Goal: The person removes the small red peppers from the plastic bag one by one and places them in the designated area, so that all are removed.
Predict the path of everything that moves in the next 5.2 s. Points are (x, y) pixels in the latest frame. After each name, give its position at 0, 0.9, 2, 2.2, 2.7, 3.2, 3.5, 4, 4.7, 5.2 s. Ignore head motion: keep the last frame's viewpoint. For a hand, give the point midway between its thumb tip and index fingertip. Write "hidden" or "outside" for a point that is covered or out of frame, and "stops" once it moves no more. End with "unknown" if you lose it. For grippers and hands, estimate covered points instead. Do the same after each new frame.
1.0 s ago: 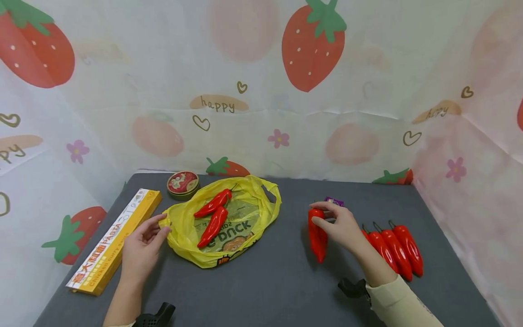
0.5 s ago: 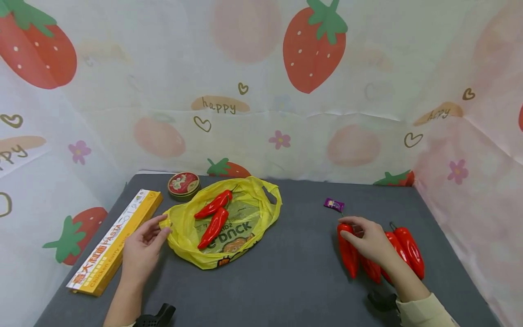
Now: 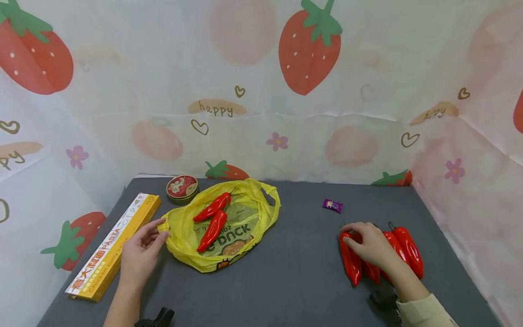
small red pepper: (213, 230) (213, 230) (213, 230) (213, 230) (213, 230) (212, 233) (211, 232) (228, 220) (271, 223) (301, 235)
right hand: (334, 230) (311, 214) (256, 205) (243, 203) (221, 202) (213, 213) (213, 214) (223, 197) (263, 197) (290, 209)

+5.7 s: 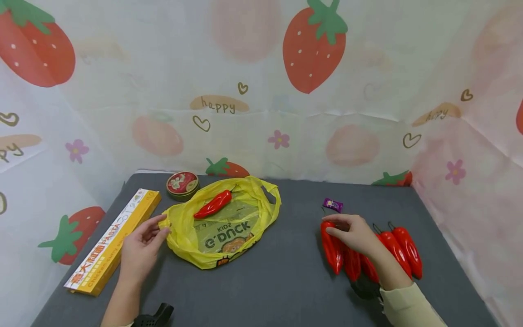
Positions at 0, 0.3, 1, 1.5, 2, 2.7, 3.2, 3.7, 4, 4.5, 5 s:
small red pepper: (213, 204) (213, 204) (213, 204) (213, 204) (213, 204) (213, 204) (213, 204) (211, 207) (223, 209) (234, 224) (286, 244)
right hand: (317, 220) (320, 224) (320, 225) (299, 209) (274, 196) (239, 185) (225, 188) (224, 196) (227, 189) (232, 198) (273, 216)

